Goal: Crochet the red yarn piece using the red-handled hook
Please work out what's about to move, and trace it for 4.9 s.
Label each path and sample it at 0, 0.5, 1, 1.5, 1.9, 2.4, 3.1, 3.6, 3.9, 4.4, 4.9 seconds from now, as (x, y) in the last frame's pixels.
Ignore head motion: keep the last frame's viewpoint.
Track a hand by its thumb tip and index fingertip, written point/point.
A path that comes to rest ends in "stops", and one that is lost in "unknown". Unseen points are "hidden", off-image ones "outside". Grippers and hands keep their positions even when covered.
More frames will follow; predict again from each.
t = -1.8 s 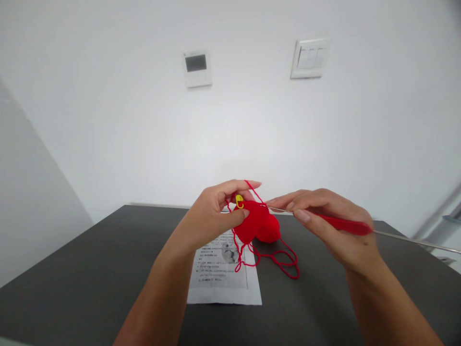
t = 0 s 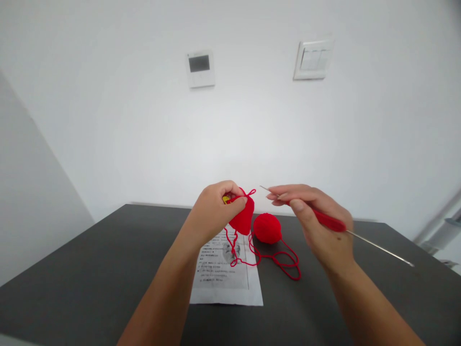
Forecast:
red-handled crochet hook: hidden (250, 242) (241, 246) stops
red crocheted piece with yellow stitch marker: (242, 214) (249, 210) (260, 226) (259, 232) (258, 233) (259, 237) (258, 243) (256, 244) stops
left hand: (242, 200)/(241, 205) (252, 197)/(249, 199) (259, 214)/(260, 211) (259, 219)/(260, 218) (258, 212)/(253, 218) (259, 210)/(265, 205) (263, 218)/(265, 206) (260, 221)/(268, 210) stops
right hand: (290, 200)/(278, 203) (249, 236)/(240, 239) (246, 221)/(241, 221) (267, 209)/(269, 218) (267, 214)/(266, 221) (268, 213)/(260, 221) (271, 211)/(266, 229) (267, 219)/(263, 231) (268, 217)/(265, 231) (269, 220)/(266, 234) (269, 222)/(263, 235)

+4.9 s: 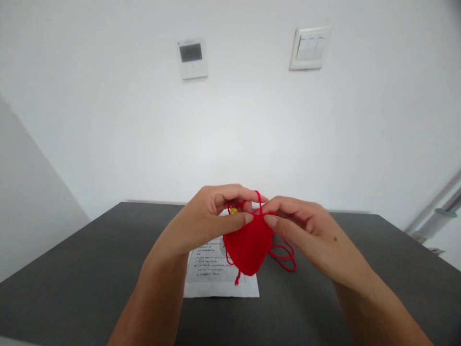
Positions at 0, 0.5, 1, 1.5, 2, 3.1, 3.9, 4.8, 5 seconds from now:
red crocheted piece with yellow stitch marker: (248, 242) (248, 243) (249, 245) (249, 245) (249, 243) (256, 234) (258, 232) (258, 239) (259, 239)
right hand: (262, 216)/(256, 230) (259, 217)/(257, 229) (263, 215)/(260, 227) (263, 217)/(259, 228) (261, 217)/(260, 228) (265, 212)/(262, 218) (264, 211)/(261, 215) (261, 211)/(263, 218) (260, 211)/(263, 220)

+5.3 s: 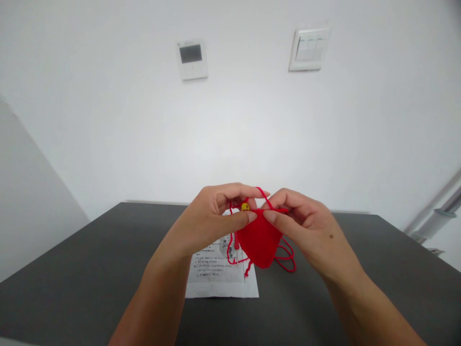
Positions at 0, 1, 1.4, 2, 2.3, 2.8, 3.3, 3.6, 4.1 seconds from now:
red crocheted piece with yellow stitch marker: (260, 237) (263, 231) (265, 236) (263, 234) (266, 238) (265, 236) (268, 239) (268, 240) (260, 225)
left hand: (258, 215)/(265, 200) (253, 215)/(260, 191) (257, 218)/(263, 193) (256, 217)/(261, 193) (258, 220)/(263, 195) (259, 218)/(262, 196) (259, 220)/(263, 195) (257, 219)/(262, 195) (253, 208)/(258, 187)

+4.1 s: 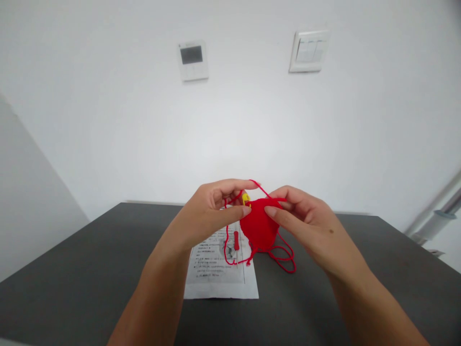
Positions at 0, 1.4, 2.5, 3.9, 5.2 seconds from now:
red-handled crochet hook: (236, 240) hidden (311, 186) (307, 214) (293, 195)
red crocheted piece with yellow stitch marker: (260, 225) (239, 196) (248, 208) (252, 236) (243, 222)
left hand: (254, 208)/(258, 187) (237, 180)/(236, 164) (248, 195)/(244, 168) (253, 220)/(250, 164) (249, 203)/(254, 183)

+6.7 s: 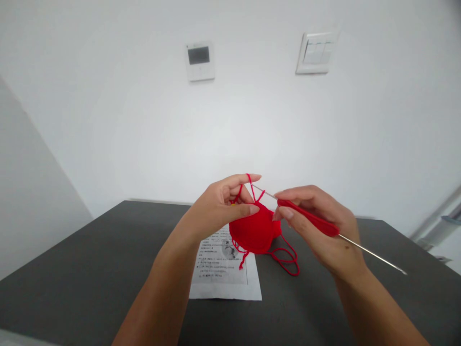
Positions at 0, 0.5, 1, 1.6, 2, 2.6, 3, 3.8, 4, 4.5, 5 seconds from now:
red-handled crochet hook: (308, 218) (308, 220) (307, 224) (299, 222) (306, 217) (314, 214) (312, 209) (311, 212) (318, 216) (315, 228) (314, 222)
red crocheted piece with yellow stitch marker: (251, 228) (253, 230) (258, 235) (269, 256) (285, 247) (292, 252) (286, 241) (275, 232) (275, 230) (267, 225) (265, 233)
left hand: (263, 207)/(262, 178) (263, 211)/(253, 166) (265, 213)/(256, 164) (263, 192)/(262, 173) (250, 185)/(250, 195) (228, 188)/(223, 194) (245, 166)/(273, 180) (251, 185)/(257, 185) (257, 184)/(266, 199) (277, 207)/(275, 181) (270, 216)/(270, 174)
right hand: (279, 208)/(273, 200) (279, 215)/(267, 207) (275, 218)/(264, 217) (274, 223)/(264, 218) (279, 217)/(270, 217) (290, 211)/(285, 214) (292, 202)/(286, 205) (289, 201)/(281, 203) (293, 200)/(285, 202) (281, 214)/(275, 210) (281, 216)/(274, 215)

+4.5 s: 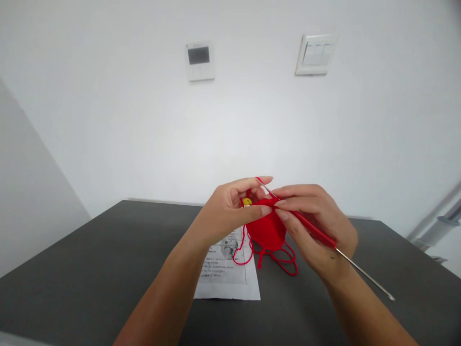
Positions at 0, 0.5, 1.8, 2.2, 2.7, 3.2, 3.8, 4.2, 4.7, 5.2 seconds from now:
red-handled crochet hook: (313, 228) (312, 222) (329, 216) (322, 225) (307, 227) (301, 230) (295, 211) (305, 203) (303, 227) (314, 217)
red crocheted piece with yellow stitch marker: (266, 225) (263, 232) (248, 224) (248, 221) (252, 220) (263, 215) (243, 208) (248, 219) (256, 223) (253, 217)
left hand: (276, 206)/(274, 181) (269, 215)/(269, 174) (259, 206)/(263, 180) (255, 205)/(262, 180) (259, 200)/(254, 171) (270, 194)/(263, 171) (247, 195)/(252, 180) (254, 204)/(258, 193) (258, 212)/(259, 207) (264, 202)/(265, 183)
right hand: (279, 214)/(274, 210) (280, 215)/(273, 214) (298, 211)/(299, 211) (286, 216)/(280, 221) (275, 218)/(266, 211) (273, 214)/(269, 204) (272, 206)/(263, 202) (281, 202)/(275, 201) (273, 221)/(259, 213) (281, 209)/(272, 206)

